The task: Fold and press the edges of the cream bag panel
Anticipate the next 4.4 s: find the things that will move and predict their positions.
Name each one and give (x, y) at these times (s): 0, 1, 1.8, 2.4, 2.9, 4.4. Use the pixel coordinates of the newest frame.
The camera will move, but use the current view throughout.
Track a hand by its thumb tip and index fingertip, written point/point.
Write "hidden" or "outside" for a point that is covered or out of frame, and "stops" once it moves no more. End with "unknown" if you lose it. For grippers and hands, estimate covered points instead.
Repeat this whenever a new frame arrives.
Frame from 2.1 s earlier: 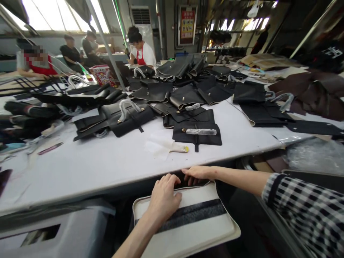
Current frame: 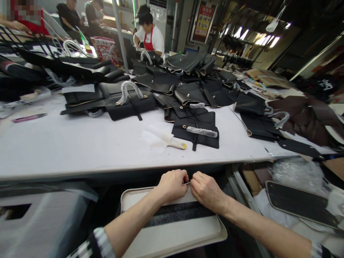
cream bag panel with black stripe: (175, 215) (174, 217) (175, 218) (173, 218) (172, 223) (170, 221)
left hand: (184, 186)/(187, 183) (185, 187)/(187, 184) (188, 191)/(190, 193) (166, 192)/(169, 189) (163, 197)/(160, 190) (154, 195)/(154, 190)
right hand: (193, 184)/(194, 190) (193, 183)/(195, 187) (179, 186)/(177, 185) (173, 179)/(177, 187) (169, 187)/(171, 196) (162, 189)/(169, 194)

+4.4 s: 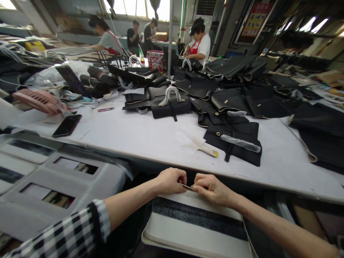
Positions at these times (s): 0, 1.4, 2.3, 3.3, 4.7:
cream bag panel with black stripe: (198, 221) (194, 223) (192, 220) (201, 220) (201, 212)
left hand: (184, 191)/(184, 186) (171, 192)/(171, 187) (167, 192)/(165, 186) (180, 189)/(180, 187) (184, 187)/(187, 186)
right hand: (194, 188)/(199, 196) (183, 184)/(175, 187) (169, 185)/(167, 194) (198, 192)/(188, 186) (217, 192)/(210, 192)

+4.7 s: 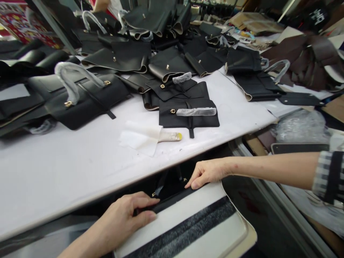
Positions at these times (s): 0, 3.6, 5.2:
cream bag panel with black stripe: (185, 229) (179, 249) (205, 223)
left hand: (154, 214)/(160, 202) (238, 250)/outside unknown
right hand: (194, 189)/(189, 187) (246, 227)/(238, 222) outside

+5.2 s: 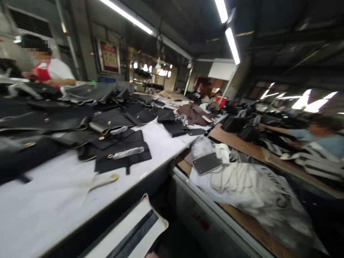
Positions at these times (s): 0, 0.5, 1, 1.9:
cream bag panel with black stripe: (132, 237) (147, 199) outside outside
right hand: outside (144, 198)/(144, 185) outside outside

